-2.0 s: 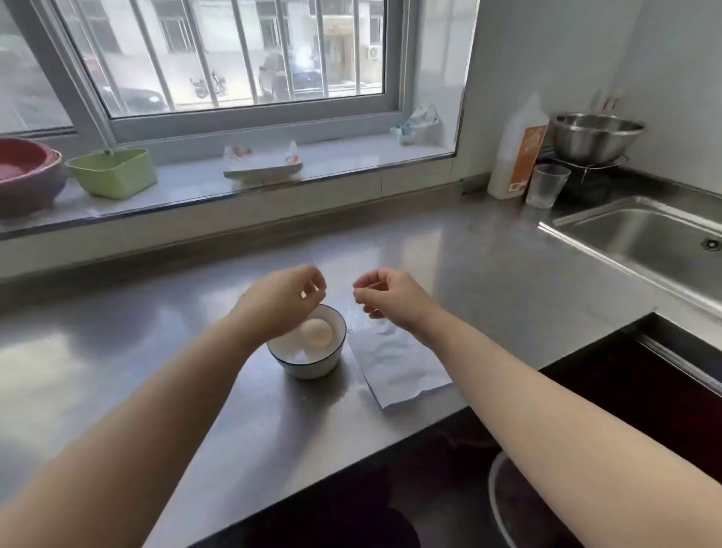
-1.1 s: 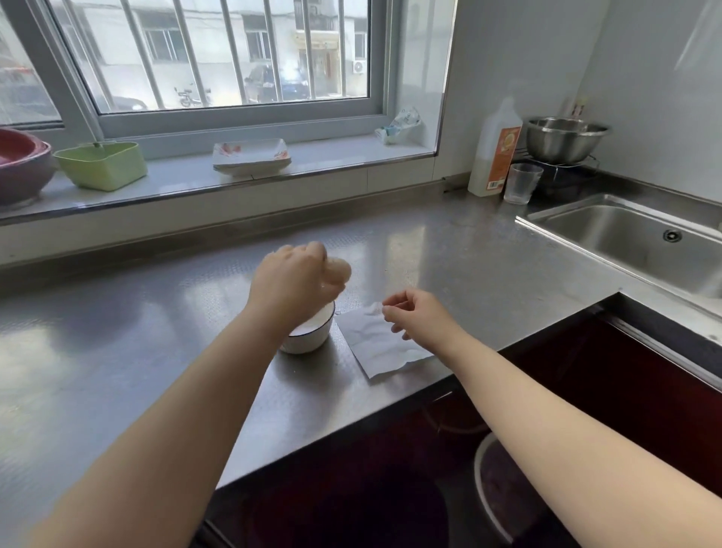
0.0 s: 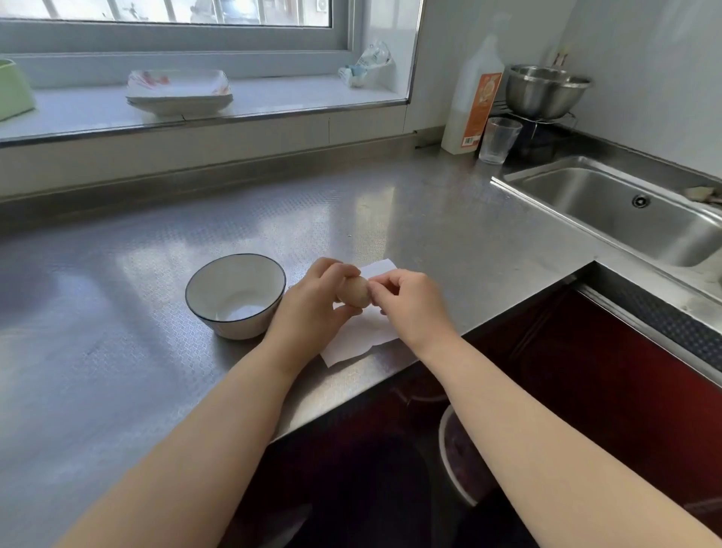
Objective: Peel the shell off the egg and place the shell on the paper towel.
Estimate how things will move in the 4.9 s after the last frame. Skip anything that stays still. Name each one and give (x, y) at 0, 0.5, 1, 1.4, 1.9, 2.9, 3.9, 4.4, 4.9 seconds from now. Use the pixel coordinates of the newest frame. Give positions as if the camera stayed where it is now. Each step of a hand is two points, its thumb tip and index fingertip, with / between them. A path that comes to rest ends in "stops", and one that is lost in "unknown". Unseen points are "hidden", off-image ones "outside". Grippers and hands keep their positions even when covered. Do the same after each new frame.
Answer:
boiled egg: (355, 292) (355, 289) (346, 279) (349, 276) (349, 278) (345, 270) (352, 270) (348, 264) (359, 277)
left hand: (359, 309)/(356, 274) (360, 304)/(357, 273) (353, 294)/(347, 253) (355, 292)/(347, 246) (360, 292)/(348, 254) (355, 284)/(346, 251) (357, 285)/(345, 260) (353, 278)/(343, 254) (365, 294)/(361, 263)
right hand: (370, 282)/(365, 291) (386, 273)/(379, 284) (378, 263)/(374, 279) (363, 260)/(366, 269) (371, 257)/(373, 272) (373, 289)/(389, 295) (381, 254)/(374, 256) (376, 272)/(374, 281) (364, 266)/(362, 262)

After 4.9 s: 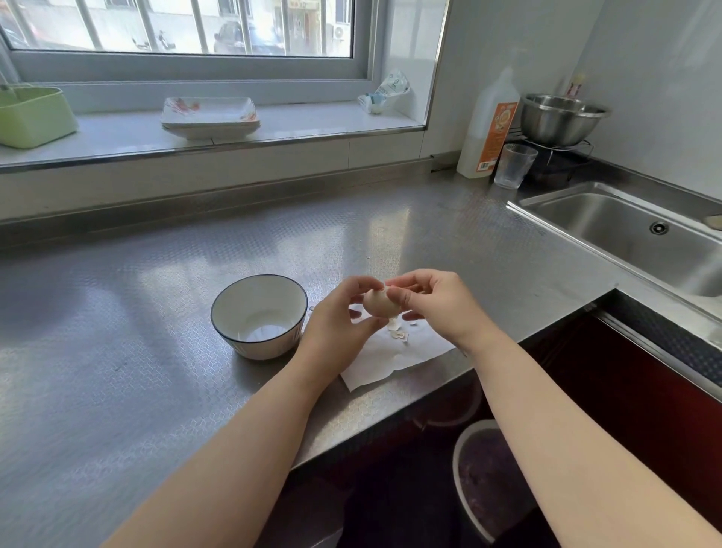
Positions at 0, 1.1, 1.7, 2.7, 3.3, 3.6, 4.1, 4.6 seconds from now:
boiled egg: (382, 302) (373, 287) (375, 295) (370, 285) (372, 286) (374, 287) (366, 286) (369, 282)
left hand: (387, 318)/(384, 288) (383, 306)/(373, 272) (396, 309)/(372, 289) (372, 294)/(373, 271) (374, 295)/(366, 281) (378, 297)/(367, 283) (361, 293)/(362, 277) (362, 286)/(373, 274)
right hand: (387, 291)/(384, 286) (396, 294)/(405, 304) (392, 277)/(387, 294) (395, 304)/(390, 302) (386, 268)/(383, 289) (395, 274)/(386, 299) (413, 273)/(405, 283) (409, 278)/(397, 265)

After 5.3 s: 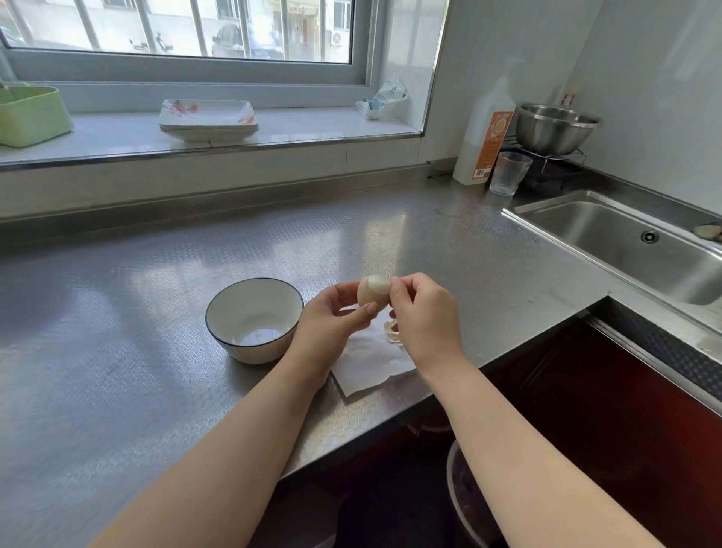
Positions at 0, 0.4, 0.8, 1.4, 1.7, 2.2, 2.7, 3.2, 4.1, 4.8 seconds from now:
left hand: (378, 304)/(372, 286) (365, 294)/(366, 283) (361, 292)/(367, 280) (376, 301)/(360, 284) (383, 302)/(366, 282) (381, 301)/(361, 281) (375, 308)/(369, 278) (377, 317)/(380, 286) (367, 305)/(367, 275) (381, 304)/(377, 275)
right hand: (398, 276)/(393, 295) (396, 299)/(395, 308) (397, 299)/(395, 303) (386, 283)/(383, 294) (395, 297)/(389, 303) (401, 301)/(399, 307) (408, 304)/(393, 286) (392, 298)/(389, 297) (417, 294)/(394, 280) (391, 291)/(384, 285)

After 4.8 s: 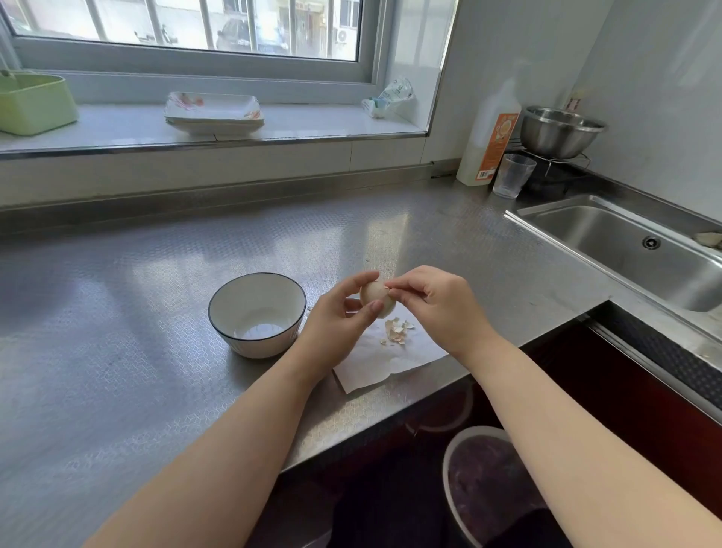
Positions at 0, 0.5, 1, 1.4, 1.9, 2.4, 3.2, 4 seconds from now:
left hand: (384, 301)/(380, 272) (375, 299)/(378, 270) (375, 297)/(375, 273) (375, 301)/(382, 282) (373, 297)/(377, 274) (369, 295)/(371, 270) (382, 309)/(379, 277) (373, 303)/(377, 271)
right hand: (394, 289)/(387, 283) (413, 288)/(405, 286) (377, 295)/(374, 281) (388, 288)/(386, 294) (396, 287)/(400, 292) (406, 283)/(390, 275) (388, 287)/(392, 290) (422, 273)/(415, 282)

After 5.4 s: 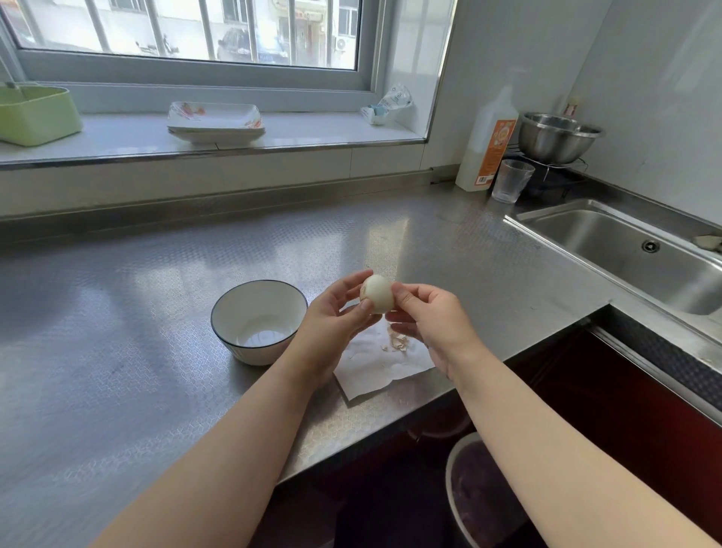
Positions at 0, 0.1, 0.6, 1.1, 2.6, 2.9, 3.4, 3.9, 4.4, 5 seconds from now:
eggshell piece: hidden hidden hidden hidden hidden hidden hidden hidden (411, 292) (400, 313)
right hand: (393, 287)/(387, 292) (393, 288)/(387, 294) (392, 289)/(390, 295) (399, 311)/(392, 307) (402, 297)/(400, 299) (409, 300)/(393, 289) (382, 299)/(378, 284) (395, 291)/(390, 287) (413, 279)/(407, 285) (413, 297)/(390, 283)

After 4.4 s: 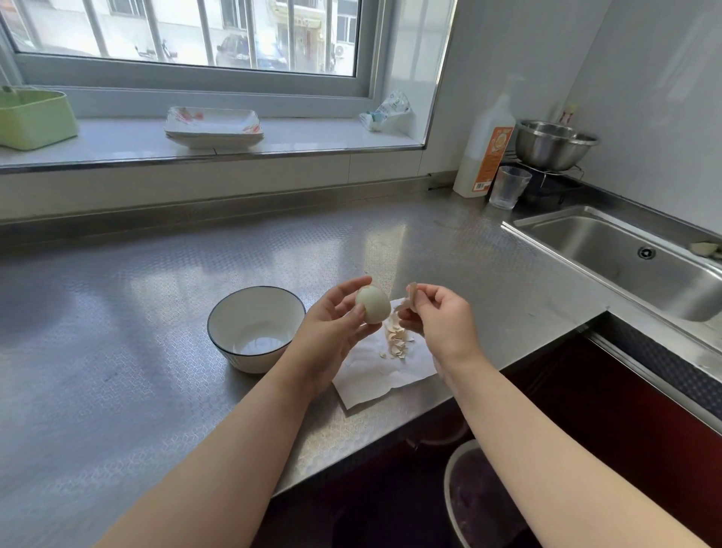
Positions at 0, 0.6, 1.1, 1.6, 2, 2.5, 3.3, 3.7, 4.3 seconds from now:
eggshell piece: (410, 298) (399, 320) hidden hidden hidden hidden hidden hidden hidden
curved brown eggshell piece: hidden hidden hidden hidden hidden hidden (401, 299) (396, 325) (396, 325)
left hand: (368, 309)/(375, 283) (372, 309)/(375, 286) (386, 320)/(383, 302) (387, 322)/(382, 301) (368, 320)/(381, 302) (368, 309)/(377, 292) (374, 314)/(380, 299) (366, 308)/(379, 294) (379, 313)/(385, 295)
right hand: (412, 286)/(405, 292) (412, 304)/(389, 290) (383, 309)/(381, 299) (393, 306)/(384, 302) (413, 298)/(404, 294) (377, 312)/(379, 293) (418, 293)/(407, 289) (406, 304)/(396, 306) (389, 305)/(390, 308)

